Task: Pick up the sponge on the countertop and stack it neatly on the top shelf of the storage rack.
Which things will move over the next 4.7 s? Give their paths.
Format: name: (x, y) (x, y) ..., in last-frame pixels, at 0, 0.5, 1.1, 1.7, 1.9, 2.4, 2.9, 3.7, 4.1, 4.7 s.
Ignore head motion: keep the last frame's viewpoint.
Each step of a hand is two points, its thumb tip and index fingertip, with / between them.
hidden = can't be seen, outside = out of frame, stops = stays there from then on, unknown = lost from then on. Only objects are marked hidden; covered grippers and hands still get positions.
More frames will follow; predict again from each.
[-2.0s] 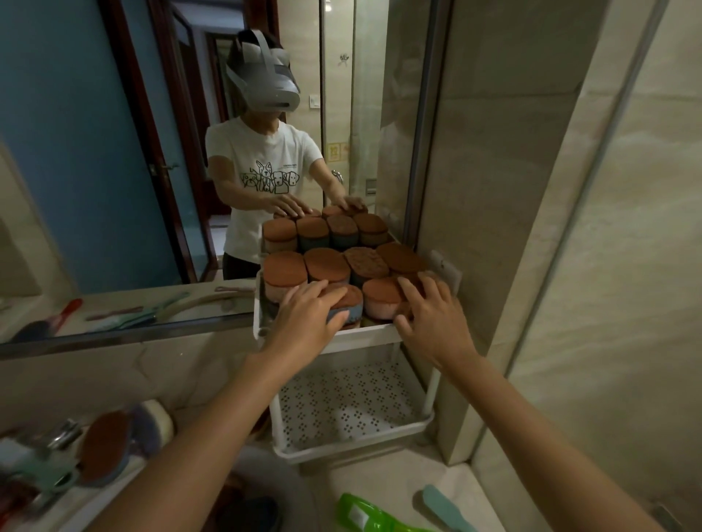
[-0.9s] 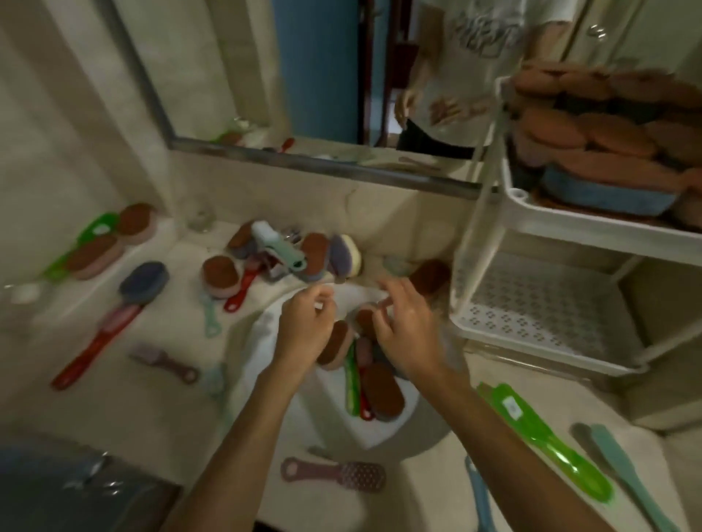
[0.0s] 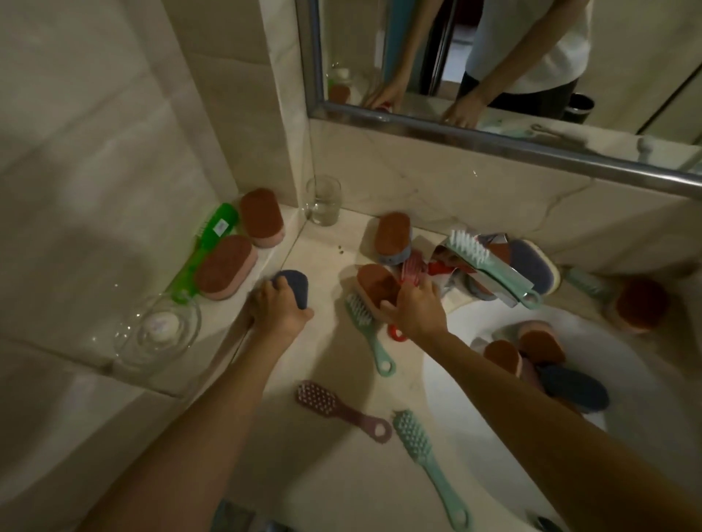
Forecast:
blue sponge with brown top: (290, 289) (303, 270) (633, 148) outside outside outside outside outside outside outside
pink sponge with brown top: (377, 287) (377, 265) outside outside outside outside outside outside outside outside
left hand: (310, 308)/(276, 276) (305, 270)/(291, 260) (670, 124)/(599, 123) outside outside outside outside outside outside (681, 330)/(691, 342)
right hand: (381, 300)/(399, 293) (369, 296)/(391, 287) outside outside outside outside outside outside outside outside

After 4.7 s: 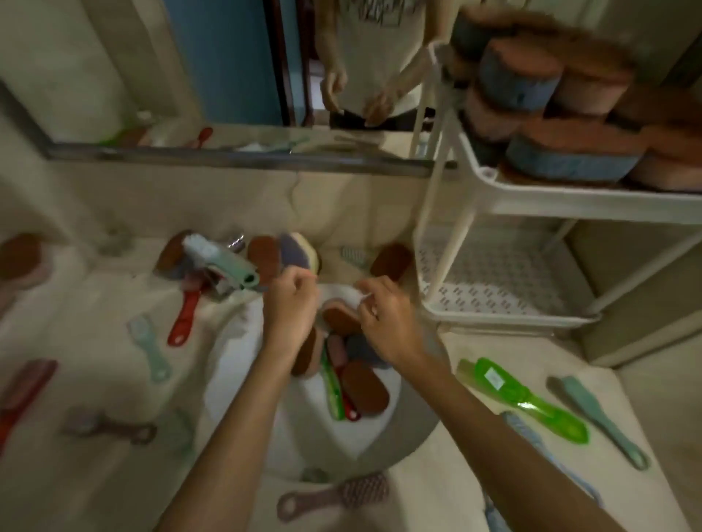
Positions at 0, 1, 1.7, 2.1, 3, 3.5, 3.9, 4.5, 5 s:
pink sponge with brown top: (308, 352) (309, 342) (339, 167) outside (579, 0) (584, 5) outside outside outside
dark gray sponge with brown top: (364, 387) (359, 368) (408, 191) outside (663, 24) (651, 48) (656, 46) (668, 71) (668, 71)
left hand: (312, 275)/(319, 282) (322, 354)/(281, 344) (345, 170)/(326, 167) outside outside outside/(581, 2) outside outside (677, 65)/(651, 46)
right hand: (360, 298)/(353, 290) (356, 387)/(373, 358) (392, 221)/(428, 195) (569, 32)/(629, 32) (658, 29)/(657, 34) (646, 52)/(631, 55) (638, 52)/(628, 50) outside outside

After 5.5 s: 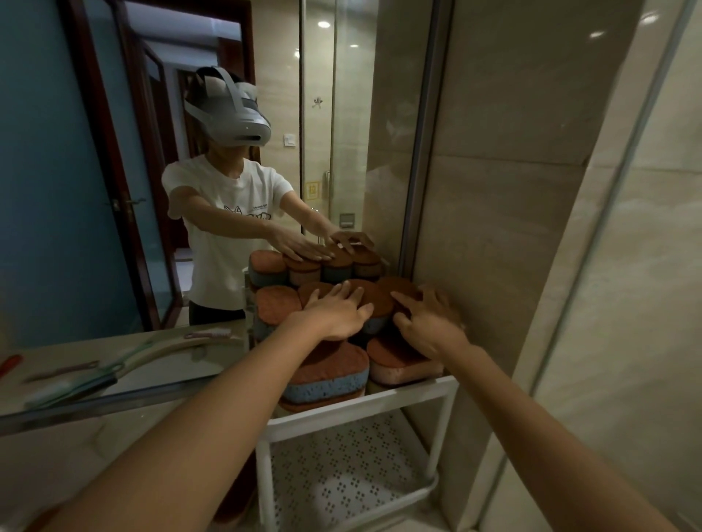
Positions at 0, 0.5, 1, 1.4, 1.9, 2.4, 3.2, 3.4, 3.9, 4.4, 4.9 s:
pink sponge with brown top: outside outside outside outside outside (91, 514) (213, 337) (224, 340) (230, 342) (256, 294) (392, 283)
blue sponge with brown top: outside outside outside outside outside (165, 520) (321, 324) (327, 338) (322, 341) (336, 340) (336, 340)
left hand: (370, 302)/(359, 283) (192, 355)/(213, 351) outside outside outside outside/(105, 521) (211, 344)/(248, 353) (223, 349)/(254, 357) (229, 350)/(256, 358) (261, 315)/(242, 318) (330, 340)/(314, 299)
right hand: (395, 309)/(394, 285) (255, 394)/(251, 395) outside outside outside outside (319, 351)/(311, 304) (325, 366)/(314, 319) (317, 363)/(304, 321) (317, 313)/(312, 292) (377, 294)/(398, 261)

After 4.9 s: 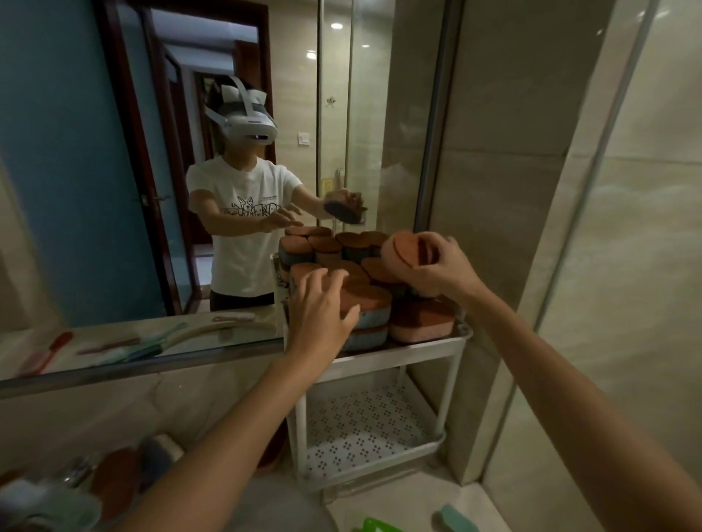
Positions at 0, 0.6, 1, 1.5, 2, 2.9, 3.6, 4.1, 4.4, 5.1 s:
pink sponge with brown top: (407, 257) (414, 302) (409, 303) (429, 300) stops
yellow sponge with brown top: (160, 455) (160, 455) (160, 455) (160, 455) (159, 451) (179, 400) (239, 241) (310, 256) (315, 264) (313, 268)
pink sponge with brown top: (268, 439) (268, 439) (268, 439) (268, 439) (266, 437) (240, 404) (301, 242) (360, 245) (360, 246) (349, 247)
left hand: (357, 299)/(343, 268) (354, 327)/(354, 300) (357, 307)/(350, 288) (205, 426)/(207, 416) (194, 461)/(190, 438) (178, 414)/(149, 389) (230, 240)/(214, 244) (306, 243)/(302, 245) (306, 252)/(307, 253) (307, 253)/(303, 269)
right hand: (396, 263)/(412, 238) (417, 306)/(405, 282) (411, 315)/(405, 290) (262, 481)/(248, 465) (244, 456)/(253, 431) (222, 436)/(241, 424) (281, 262)/(310, 250) (347, 253)/(370, 250) (347, 255)/(366, 252) (335, 245)/(345, 237)

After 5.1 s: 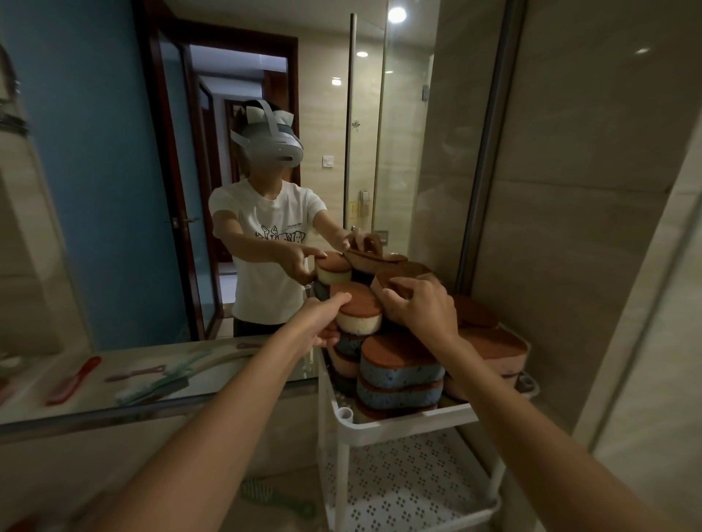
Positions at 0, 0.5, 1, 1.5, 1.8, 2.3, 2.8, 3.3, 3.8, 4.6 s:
pink sponge with brown top: (397, 287) (391, 294) (390, 295) (395, 299) stops
blue sponge with brown top: outside outside outside outside outside outside outside outside outside (163, 336)
gray-blue sponge with brown top: outside outside outside outside outside outside (133, 529) (138, 522) (137, 517) (232, 347)
left hand: (350, 293)/(345, 309) (352, 291)/(344, 309) (350, 297)/(345, 311) (316, 281)/(320, 294) (226, 390)/(235, 397) outside outside outside outside (172, 372)/(119, 347)
right hand: (382, 285)/(391, 275) (389, 286)/(384, 292) (392, 296)/(382, 289) (372, 310)/(363, 294) (286, 430)/(265, 404) outside outside/(144, 515) outside/(158, 504) outside/(165, 494) (222, 366)/(258, 349)

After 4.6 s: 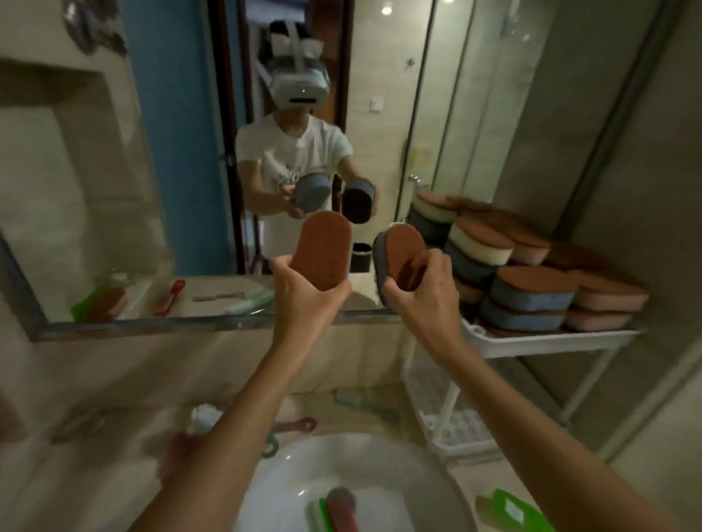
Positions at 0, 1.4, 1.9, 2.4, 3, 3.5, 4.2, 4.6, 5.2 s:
blue sponge with brown top: (322, 250) (512, 198) (508, 202) (562, 186) (597, 228) (592, 233) (658, 254) hidden hidden
gray-blue sponge with brown top: (399, 261) (553, 225) (544, 230) (570, 241) (570, 241) (570, 241) (570, 241) hidden hidden
left hand: (350, 277)/(301, 253) (516, 197)/(499, 199) (513, 199)/(495, 203) (561, 192)/(556, 194) (571, 235)/(554, 222) (566, 236)/(551, 226) (437, 317)/(434, 309) outside outside
right hand: (388, 277)/(415, 267) (537, 223)/(528, 224) (540, 230)/(526, 228) (567, 220)/(575, 186) (593, 229)/(598, 209) (576, 247)/(573, 225) (511, 316)/(481, 302) (278, 499)/(252, 504) outside

